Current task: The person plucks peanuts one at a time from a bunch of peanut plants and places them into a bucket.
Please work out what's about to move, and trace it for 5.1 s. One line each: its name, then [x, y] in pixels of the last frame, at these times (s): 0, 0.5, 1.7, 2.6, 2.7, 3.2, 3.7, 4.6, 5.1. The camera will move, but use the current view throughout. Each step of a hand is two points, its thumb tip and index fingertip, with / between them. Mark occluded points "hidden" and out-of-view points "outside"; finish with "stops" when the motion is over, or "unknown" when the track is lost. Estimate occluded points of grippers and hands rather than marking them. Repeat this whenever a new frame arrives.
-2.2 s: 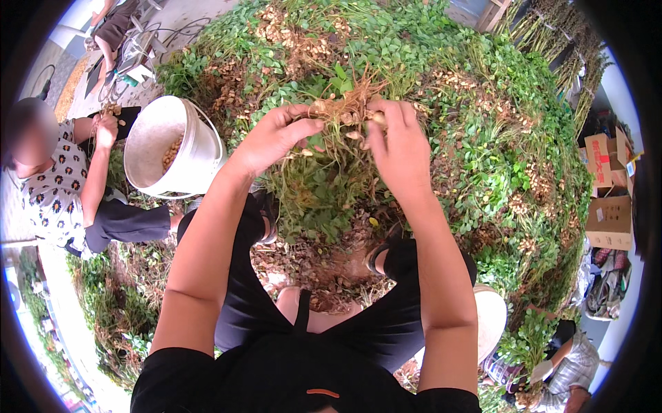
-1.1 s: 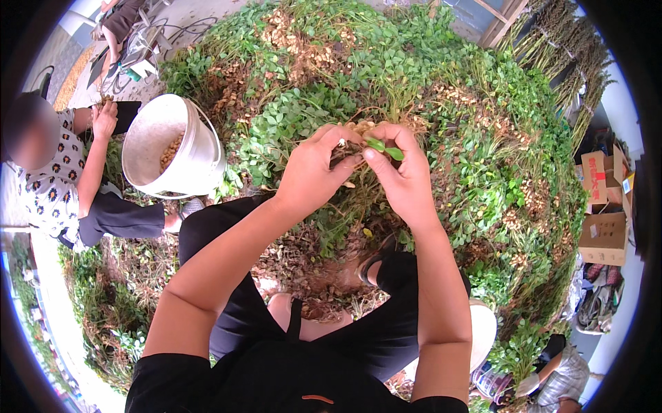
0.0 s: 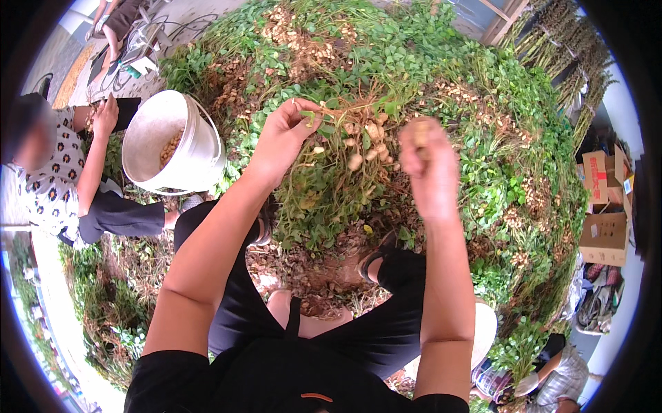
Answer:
bunch of peanut plants: [336, 155] [332, 166] [315, 157] [316, 145] [313, 143] [337, 165] [356, 166] [351, 163] [354, 173]
left hand: [318, 122]/[322, 115] [326, 121]/[331, 113] [296, 116]/[304, 109] [342, 170]/[318, 154] [344, 175]/[324, 155] [340, 149]/[334, 159] [355, 152]/[349, 133] [348, 136]/[359, 132] [363, 146]/[368, 146]
right hand: [424, 130]/[408, 138] [357, 158]/[363, 149] [345, 141]/[375, 133] [352, 136]/[351, 131] [337, 153]/[340, 146] [431, 115]/[416, 110] [368, 142]/[388, 144] [440, 117]/[413, 139] [368, 138]/[371, 137]

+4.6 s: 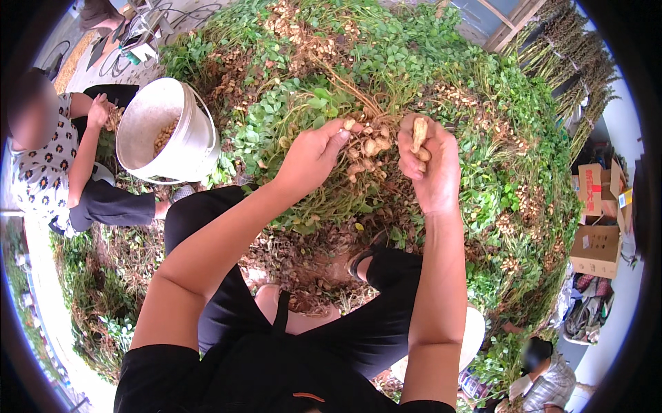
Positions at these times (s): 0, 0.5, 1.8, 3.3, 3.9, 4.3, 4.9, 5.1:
bunch of peanut plants: [346, 160] [349, 170] [338, 170] [333, 166] [339, 174] [344, 175] [338, 167] [342, 167]
left hand: [346, 133]/[357, 129] [360, 144]/[365, 143] [341, 112]/[365, 141] [332, 119]/[334, 143] [357, 127]/[362, 155] [361, 116]/[366, 140] [350, 113]/[364, 131] [353, 118]/[360, 135]
right hand: [440, 119]/[412, 139] [366, 135]/[369, 135] [346, 154]/[352, 144] [471, 128]/[447, 135] [366, 157]/[376, 157] [426, 139]/[392, 161] [362, 148]/[373, 147] [384, 145]/[369, 163]

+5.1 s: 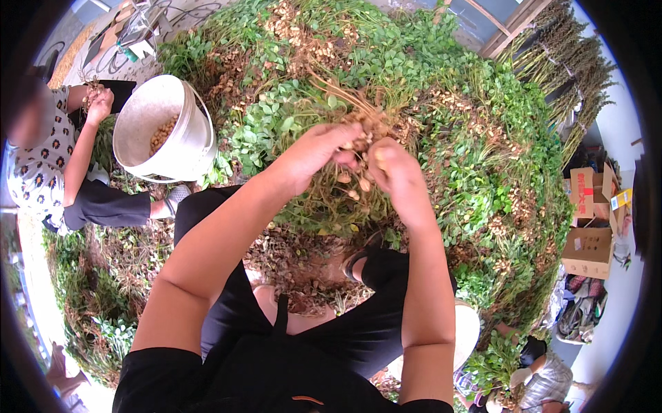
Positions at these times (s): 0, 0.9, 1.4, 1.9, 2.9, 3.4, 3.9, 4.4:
bunch of peanut plants: [343, 167] [343, 168] [338, 172] [331, 166] [333, 157] [323, 156] [303, 140] [324, 157]
left hand: [356, 120]/[362, 137] [348, 112]/[368, 128] [366, 158]/[367, 145] [339, 120]/[340, 116] [343, 110]/[343, 102] [323, 107]/[324, 103] [286, 88]/[290, 87] [318, 86]/[345, 100]
right hand: [388, 146]/[372, 164] [366, 151]/[371, 142] [418, 127]/[399, 137] [364, 153]/[374, 143] [398, 125]/[387, 122] [355, 143]/[356, 132] [372, 164]/[356, 166] [345, 145]/[345, 125]

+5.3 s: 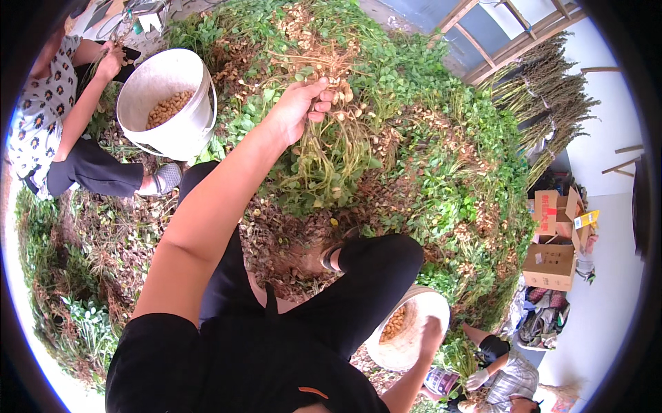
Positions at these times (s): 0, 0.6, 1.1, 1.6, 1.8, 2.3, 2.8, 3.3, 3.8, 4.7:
bunch of peanut plants: [326, 129] [333, 133] [329, 132] [326, 128] [333, 133] [328, 130] [324, 134] [316, 119] [329, 129] [340, 140]
left hand: [326, 80]/[326, 90] [350, 90]/[344, 101] [353, 96]/[345, 107] [339, 86]/[333, 95] [349, 93]/[344, 103] [345, 91]/[340, 102] [346, 96]/[338, 104] [316, 63]/[314, 72] [347, 86]/[342, 95] [364, 106]/[349, 119]
right hand: [431, 319]/[429, 317] [367, 131]/[367, 119] [357, 124]/[357, 122] [346, 149]/[351, 135] [353, 145]/[362, 139] [336, 157]/[350, 138] [338, 162]/[341, 159] [324, 244]/[318, 243] [375, 144]/[381, 141] [375, 139]/[382, 136]

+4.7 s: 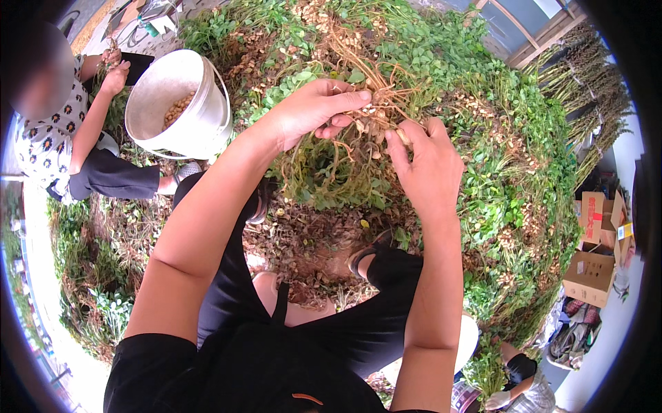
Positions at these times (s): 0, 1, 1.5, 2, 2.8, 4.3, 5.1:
bunch of peanut plants: [346, 139] [349, 140] [356, 145] [355, 152] [354, 131] [350, 135] [332, 128]
left hand: [373, 94]/[357, 112] [371, 86]/[362, 105] [369, 69]/[373, 118] [379, 124]/[376, 116] [372, 113]/[357, 95] [364, 104]/[360, 102] [314, 64]/[316, 61]
right hand: [395, 137]/[405, 132] [374, 139]/[371, 133] [382, 134]/[401, 128] [393, 144]/[392, 150] [405, 129]/[392, 116] [386, 120]/[384, 105] [456, 344]/[450, 344]

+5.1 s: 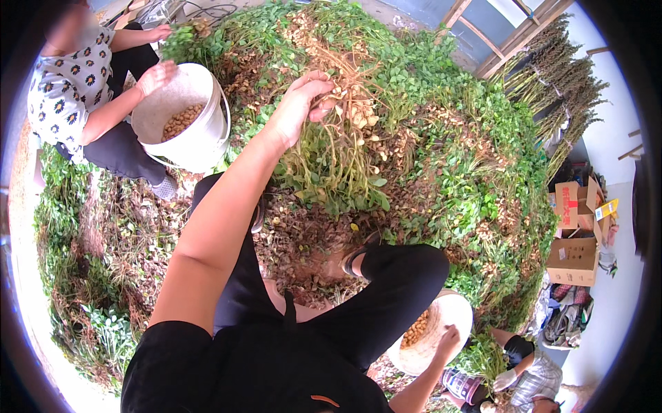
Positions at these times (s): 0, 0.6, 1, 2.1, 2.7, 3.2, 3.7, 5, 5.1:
bunch of peanut plants: [339, 134] [355, 165] [344, 162] [365, 169] [359, 151] [364, 148] [365, 146] [354, 171] [367, 171]
left hand: [328, 83]/[327, 81] [350, 112]/[356, 116] [356, 112]/[358, 116] [377, 147]/[362, 135] [355, 123]/[352, 114] [364, 122]/[367, 112] [365, 110]/[374, 103] [349, 154]/[347, 131] [352, 160]/[350, 137]
right hand: [453, 326]/[447, 328] [404, 143]/[409, 121] [360, 146]/[370, 120] [421, 121]/[409, 125] [434, 136]/[427, 142] [426, 143]/[434, 132] [404, 154]/[414, 140] [449, 141]/[438, 137] [419, 144]/[409, 135]

